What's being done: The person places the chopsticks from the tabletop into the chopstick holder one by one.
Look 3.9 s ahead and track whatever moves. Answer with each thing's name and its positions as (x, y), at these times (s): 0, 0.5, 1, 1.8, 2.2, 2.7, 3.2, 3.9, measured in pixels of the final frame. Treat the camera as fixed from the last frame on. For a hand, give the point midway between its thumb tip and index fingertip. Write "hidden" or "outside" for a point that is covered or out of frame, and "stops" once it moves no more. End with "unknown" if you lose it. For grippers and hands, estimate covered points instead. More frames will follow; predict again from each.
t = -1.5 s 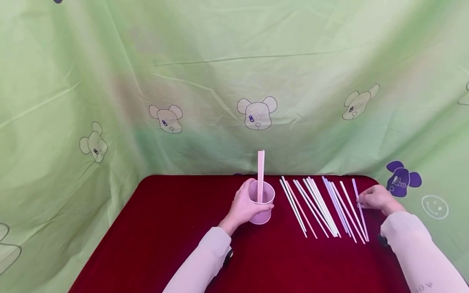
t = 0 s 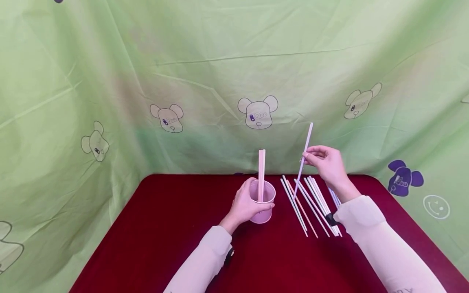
purple chopstick: (303, 161) (285, 154) (275, 168) (267, 173) (262, 174) stops
right hand: (310, 153) (292, 150) (281, 165) (271, 170) (268, 174) (266, 178) (273, 172) (314, 174)

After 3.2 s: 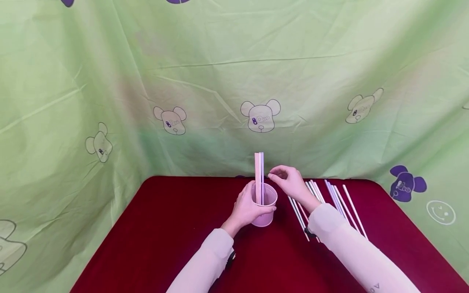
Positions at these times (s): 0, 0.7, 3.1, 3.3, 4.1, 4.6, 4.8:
pale yellow chopstick: (355, 212) hidden hidden hidden (325, 183) (307, 167) (299, 162)
right hand: (275, 175) (316, 177) unknown

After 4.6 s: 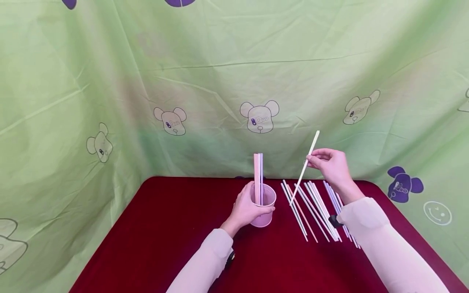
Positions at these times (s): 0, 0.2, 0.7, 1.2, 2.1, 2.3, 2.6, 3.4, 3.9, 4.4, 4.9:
pale yellow chopstick: (305, 167) (298, 162) (284, 163) (275, 172) (270, 176) (268, 178) (266, 180) stops
right hand: (314, 156) (307, 151) (293, 154) (283, 166) (276, 171) (273, 175) (271, 178) (278, 176) (303, 179) (331, 189) (347, 199)

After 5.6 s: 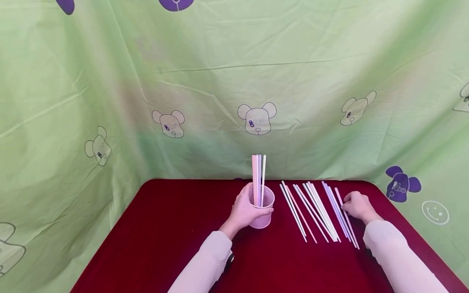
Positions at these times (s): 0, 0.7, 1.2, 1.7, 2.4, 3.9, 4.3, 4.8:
pink chopstick: (347, 218) (350, 218) (345, 208) (330, 199) (294, 162) (269, 177) (265, 181) (264, 181)
right hand: (352, 205) (355, 208) (347, 196) (333, 186) (301, 156) (274, 178) (270, 182) (272, 182)

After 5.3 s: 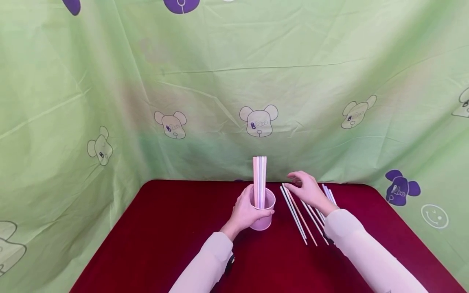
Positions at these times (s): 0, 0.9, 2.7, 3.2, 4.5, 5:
pale blue-green chopstick: (333, 198) (343, 221) (351, 224) (340, 209) (302, 159) (290, 158)
right hand: (292, 181) (332, 197) (356, 213) (348, 198) (309, 154) (299, 152)

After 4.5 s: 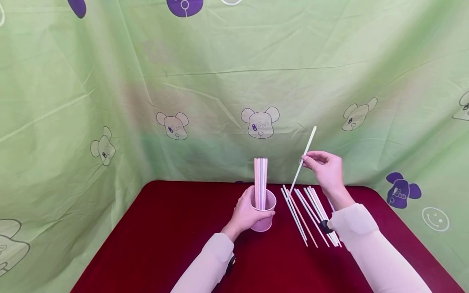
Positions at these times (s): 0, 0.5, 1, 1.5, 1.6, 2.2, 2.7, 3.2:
pale blue-green chopstick: (303, 160) (291, 160) (280, 168) (274, 179) (273, 179) (268, 184) stops
right hand: (309, 156) (299, 154) (287, 166) (280, 177) (279, 179) (274, 186) (276, 185) (295, 182)

